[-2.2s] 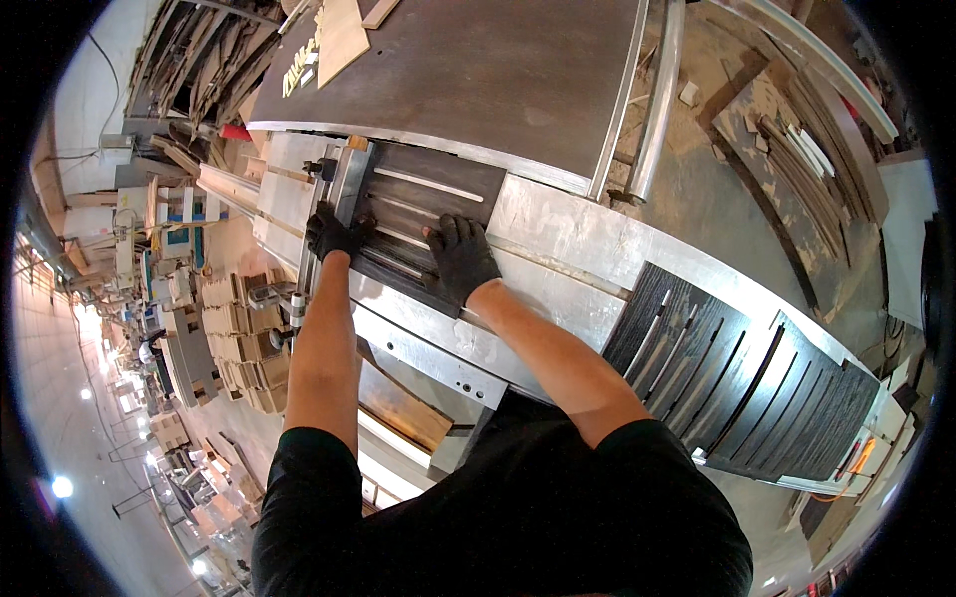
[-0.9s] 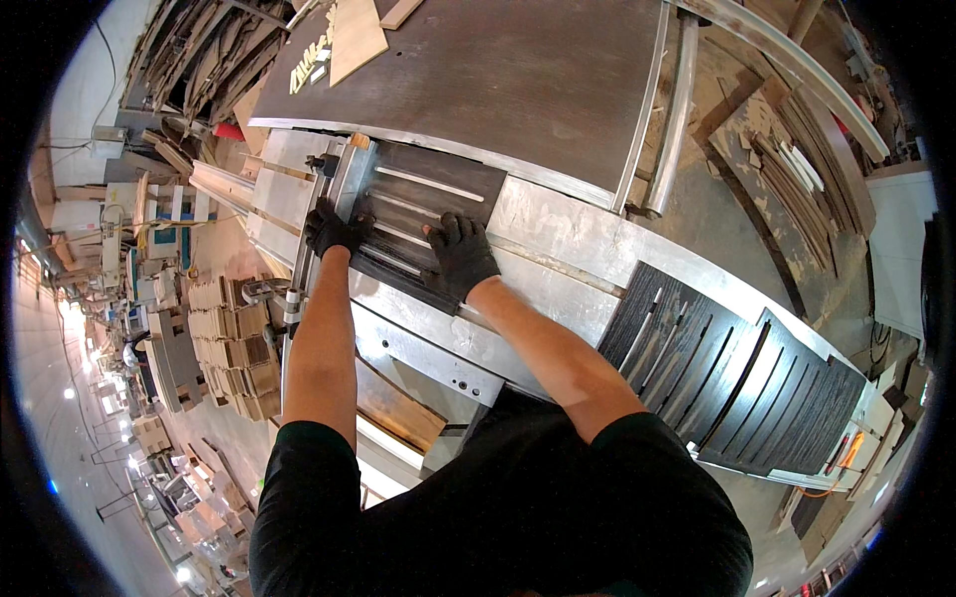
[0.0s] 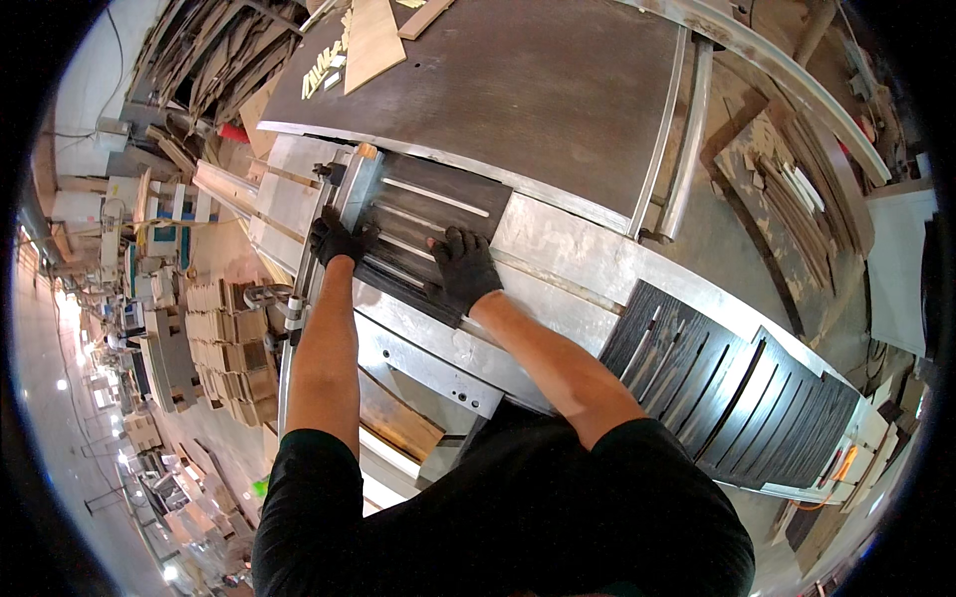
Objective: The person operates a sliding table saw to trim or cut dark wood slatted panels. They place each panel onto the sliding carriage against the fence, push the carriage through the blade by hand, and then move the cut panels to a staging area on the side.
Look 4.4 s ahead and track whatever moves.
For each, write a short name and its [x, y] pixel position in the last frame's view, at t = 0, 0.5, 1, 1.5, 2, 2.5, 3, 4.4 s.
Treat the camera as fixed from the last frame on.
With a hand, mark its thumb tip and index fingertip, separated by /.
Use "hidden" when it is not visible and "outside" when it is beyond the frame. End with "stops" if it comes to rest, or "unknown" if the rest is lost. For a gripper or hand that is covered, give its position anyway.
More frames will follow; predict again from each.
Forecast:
dark slatted wood panel: [432, 234] [435, 233] [437, 231] [436, 229] [436, 230] [438, 229] [436, 229] [455, 287]
aluminium sliding saw carriage with fence: [556, 298] [541, 310] [489, 347] [441, 385] [425, 395] [395, 377] [385, 362] outside
left hand: [367, 231]/[328, 203] [374, 228]/[328, 201] [380, 225]/[329, 198] [381, 225]/[329, 198] [380, 224]/[329, 198] [383, 225]/[331, 199] [386, 225]/[335, 199] [450, 352]/[426, 348]
right hand: [429, 285]/[437, 238] [431, 284]/[437, 237] [434, 282]/[440, 235] [434, 282]/[440, 234] [435, 283]/[440, 234] [437, 282]/[441, 233] [441, 283]/[444, 234] [533, 285]/[552, 256]

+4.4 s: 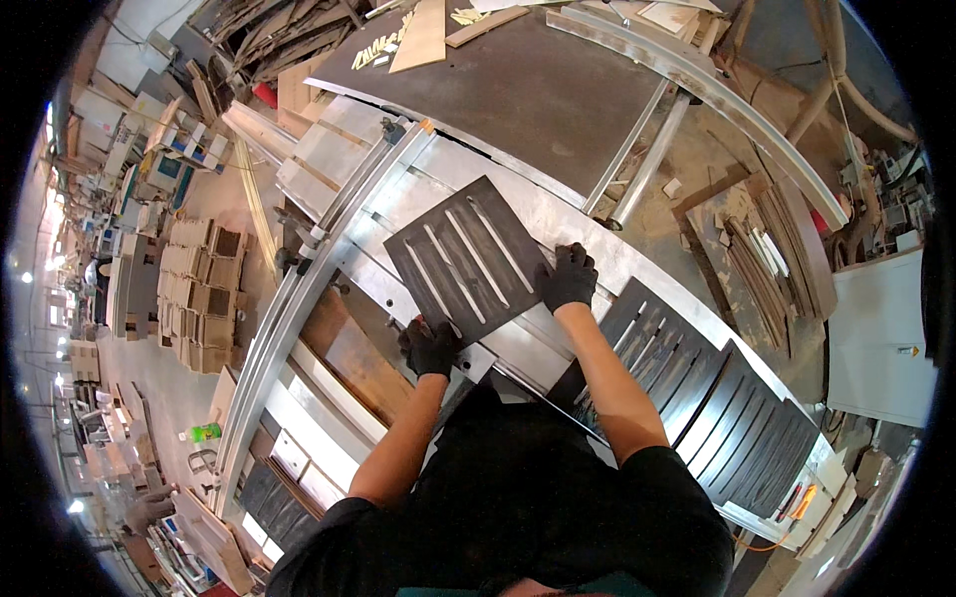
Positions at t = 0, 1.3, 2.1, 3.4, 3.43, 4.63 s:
dark slatted wood panel: [466, 260] [617, 434] [717, 422] [721, 419] stops
dark slatted wood panel: [774, 458] [774, 458] [774, 458] [774, 458] [772, 452] [762, 480]
left hand: [443, 324]/[418, 318] [540, 354]/[552, 334] [637, 413]/[649, 376] [667, 429]/[670, 401] [672, 435]/[677, 407] [718, 515]/[723, 495]
right hand: [538, 270]/[558, 250] [687, 520]/[726, 528] [754, 462]/[752, 456] [729, 488]/[736, 489] [736, 491]/[743, 492] [753, 522]/[752, 517]

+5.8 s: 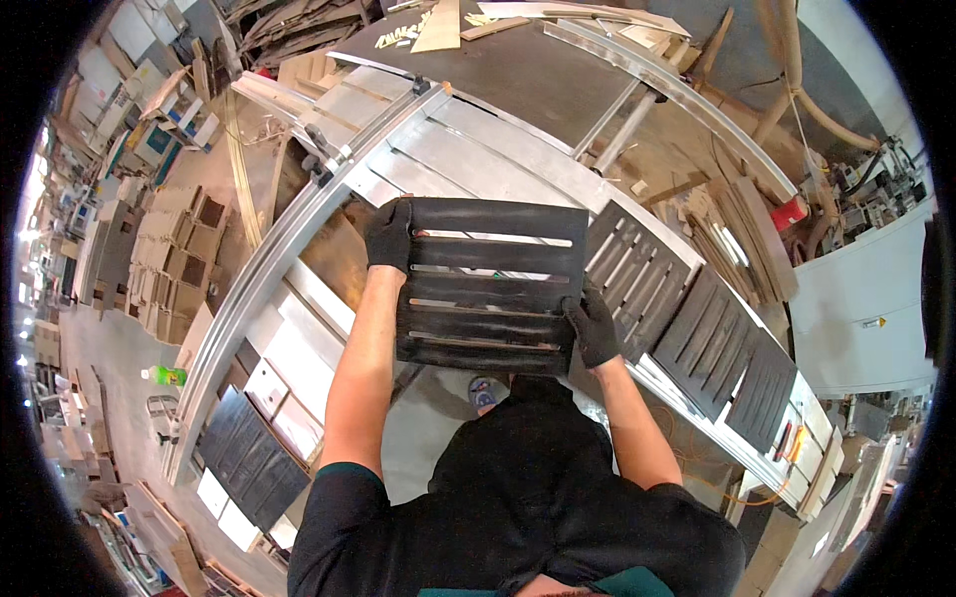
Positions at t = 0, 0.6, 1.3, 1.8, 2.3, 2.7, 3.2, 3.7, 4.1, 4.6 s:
dark slatted wood panel: [490, 285] [492, 160] [470, 149] [476, 146] [475, 144] [474, 144] [479, 178] [448, 197] [441, 178] [394, 238]
aluminium sliding saw carriage with fence: [538, 194] [538, 194] [554, 202] [559, 194] [560, 195] [559, 193] [550, 205] stops
left hand: [407, 201]/[415, 197] [423, 181]/[410, 168] [417, 143]/[395, 113] [420, 142]/[391, 113] [418, 150]/[392, 113] [418, 150]/[391, 113] [429, 192]/[386, 186] [382, 247]/[382, 269] [358, 214]/[356, 227] [327, 255]/[336, 267]
right hand: [569, 299]/[575, 277] [508, 201]/[516, 192] [462, 197]/[470, 166] [476, 208]/[475, 167] [477, 207]/[476, 167] [478, 206]/[478, 167] [517, 202]/[526, 179] [491, 186]/[485, 188] [522, 111]/[489, 107] [489, 168]/[469, 162]

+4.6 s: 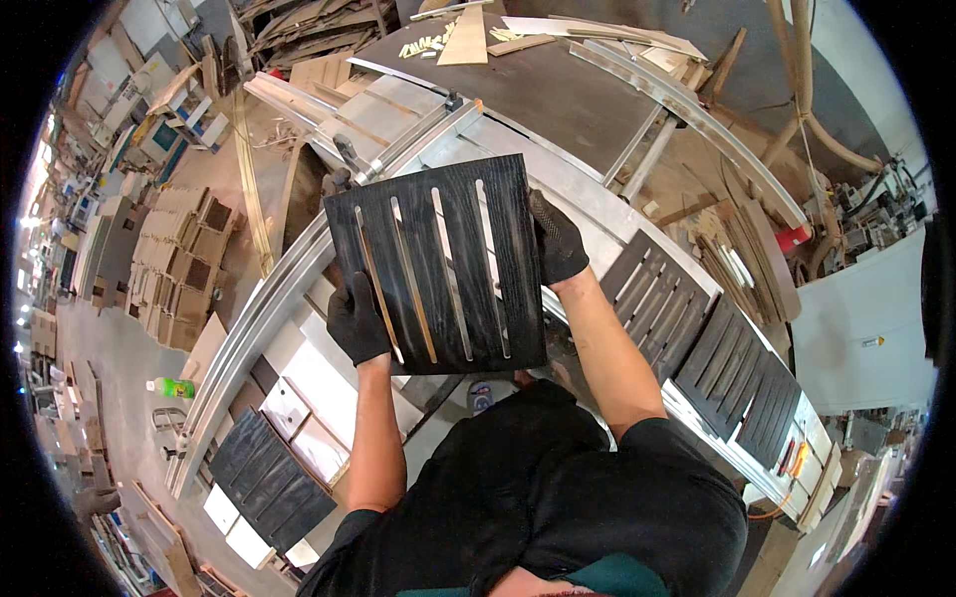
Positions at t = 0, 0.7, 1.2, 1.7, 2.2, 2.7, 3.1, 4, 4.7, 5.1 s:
dark slatted wood panel: [439, 269] [486, 299] [712, 338] [763, 362] [750, 365] [759, 381] stops
dark slatted wood panel: [769, 410] [769, 410] [769, 410] [769, 410] [769, 410] [761, 406] [760, 410] [803, 413] [829, 404] [827, 409]
left hand: [357, 280]/[364, 291] [387, 284]/[393, 286] [668, 288]/[657, 268] [686, 335]/[691, 309] [650, 394]/[654, 355] [690, 387]/[693, 366] [710, 450]/[710, 424] [807, 370]/[796, 373] [787, 405]/[791, 408] [802, 399]/[799, 407]
right hand: [534, 199]/[510, 190] [564, 307]/[560, 292] [671, 332]/[685, 310] [732, 410]/[730, 405] [727, 417]/[731, 411] [752, 436]/[760, 438] [754, 452]/[762, 452] [787, 462]/[789, 452] [807, 455]/[806, 449] [808, 458]/[806, 452]

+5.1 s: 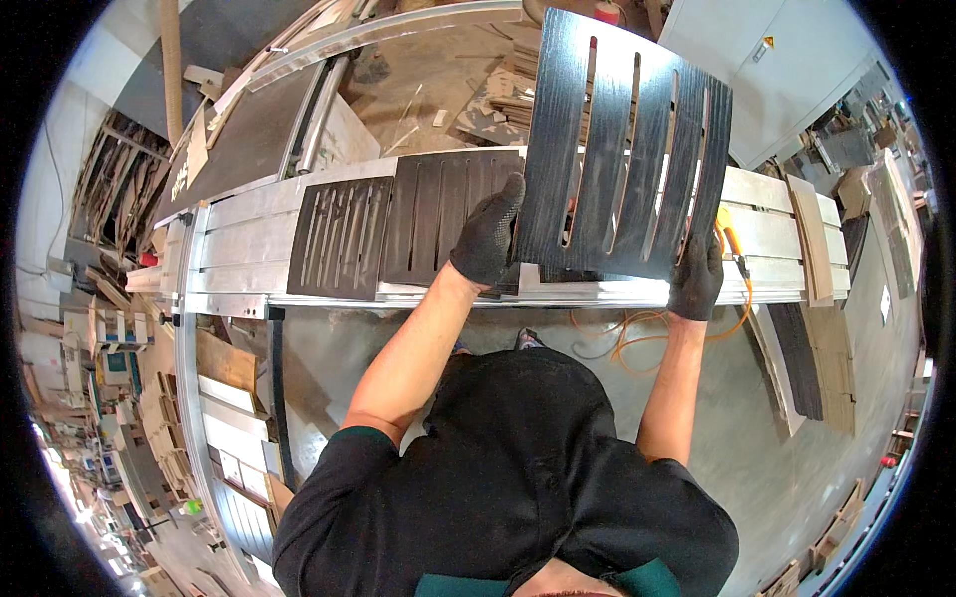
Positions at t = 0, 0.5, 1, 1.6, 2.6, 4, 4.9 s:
dark slatted wood panel: [624, 152] [646, 157] [516, 128] [230, 313] [210, 220] [233, 229] [230, 224]
aluminium sliding saw carriage with fence: [273, 242] [273, 242] [273, 242] [273, 242] [315, 249] stops
left hand: [520, 183]/[558, 190] [542, 235]/[557, 205] [473, 243]/[474, 200] [236, 349]/[244, 340] [218, 255]/[198, 249] [220, 253]/[195, 255] [221, 247]/[194, 250]
right hand: [701, 235]/[695, 227] [704, 243]/[700, 226] [611, 229]/[609, 218] [356, 238]/[348, 244] [258, 249]/[250, 225] [245, 248]/[240, 231] [248, 241]/[245, 224]

